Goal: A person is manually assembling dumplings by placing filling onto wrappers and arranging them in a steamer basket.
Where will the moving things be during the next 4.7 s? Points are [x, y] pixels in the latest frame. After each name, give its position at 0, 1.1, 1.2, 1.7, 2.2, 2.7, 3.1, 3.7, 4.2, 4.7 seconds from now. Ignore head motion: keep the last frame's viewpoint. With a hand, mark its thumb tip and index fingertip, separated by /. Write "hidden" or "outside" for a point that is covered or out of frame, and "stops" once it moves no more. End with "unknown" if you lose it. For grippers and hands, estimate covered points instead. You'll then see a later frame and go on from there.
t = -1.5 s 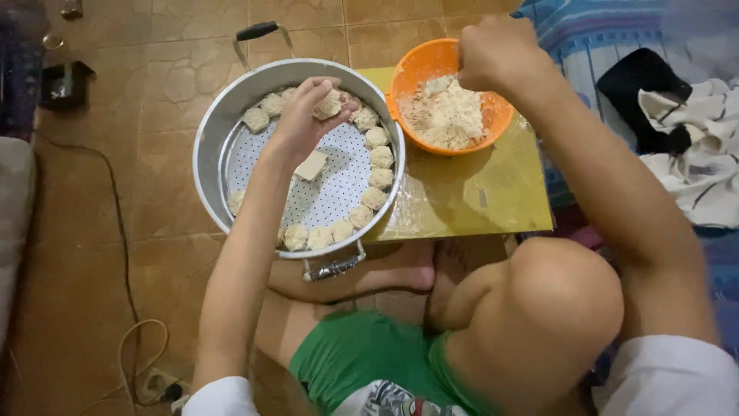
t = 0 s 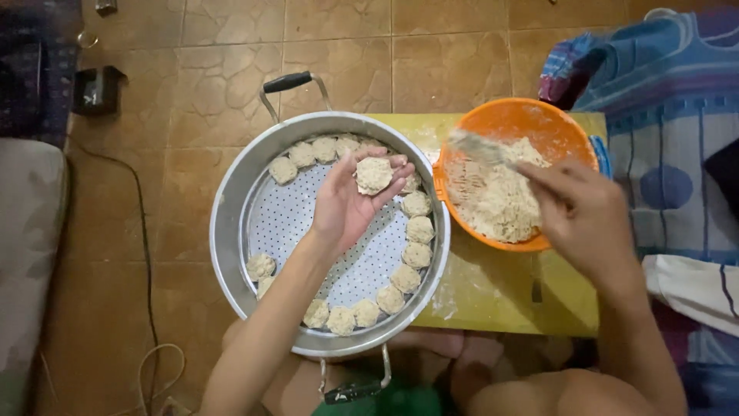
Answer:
metal fork: [503, 158] [437, 192] [434, 194] [436, 196] [430, 200] [442, 189] [439, 192] [440, 200] [435, 200] [415, 203]
round pale dumpling: [373, 176] [368, 172] [371, 174] [367, 173] [366, 172] [374, 171] [368, 172] [370, 170] [361, 172] [356, 173]
left hand: [352, 152]/[381, 151] [364, 165]/[378, 144] [365, 167]/[382, 147] [361, 165]/[378, 145] [358, 164]/[372, 145] [368, 171]/[380, 136] [366, 173]/[372, 142] [372, 180]/[374, 136] [343, 158]/[365, 145] [340, 156]/[360, 145]
right hand: [531, 184]/[515, 170] [484, 208]/[452, 195] [473, 209]/[442, 197] [483, 215]/[446, 200] [469, 225]/[434, 211] [493, 215]/[455, 193] [489, 215]/[451, 194] [486, 221]/[450, 202] [483, 221]/[444, 204] [457, 225]/[424, 208]

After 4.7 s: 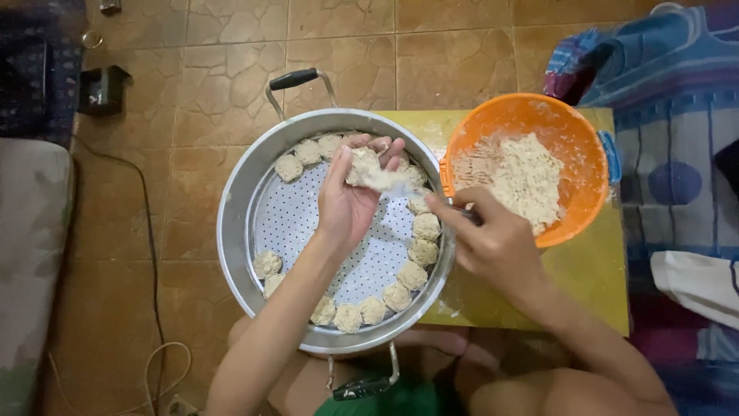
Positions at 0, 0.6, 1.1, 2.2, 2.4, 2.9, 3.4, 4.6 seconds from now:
metal fork: [423, 196] [439, 181] [436, 189] [530, 177] [507, 168] [519, 171] [473, 172] [444, 187]
round pale dumpling: [363, 166] [371, 171] [373, 174] [376, 177] [377, 178] [384, 179] [383, 179] [378, 176]
left hand: [347, 150]/[367, 139] [363, 154]/[385, 138] [359, 153]/[388, 146] [382, 164]/[388, 154] [384, 167]/[391, 154] [371, 153]/[398, 154] [367, 151]/[401, 152] [376, 163]/[395, 139]
right hand: [465, 218]/[431, 201] [491, 207]/[452, 186] [483, 214]/[447, 199] [549, 184]/[547, 191] [523, 176]/[526, 183] [530, 181]/[525, 180] [508, 199]/[483, 174] [501, 207]/[457, 189]

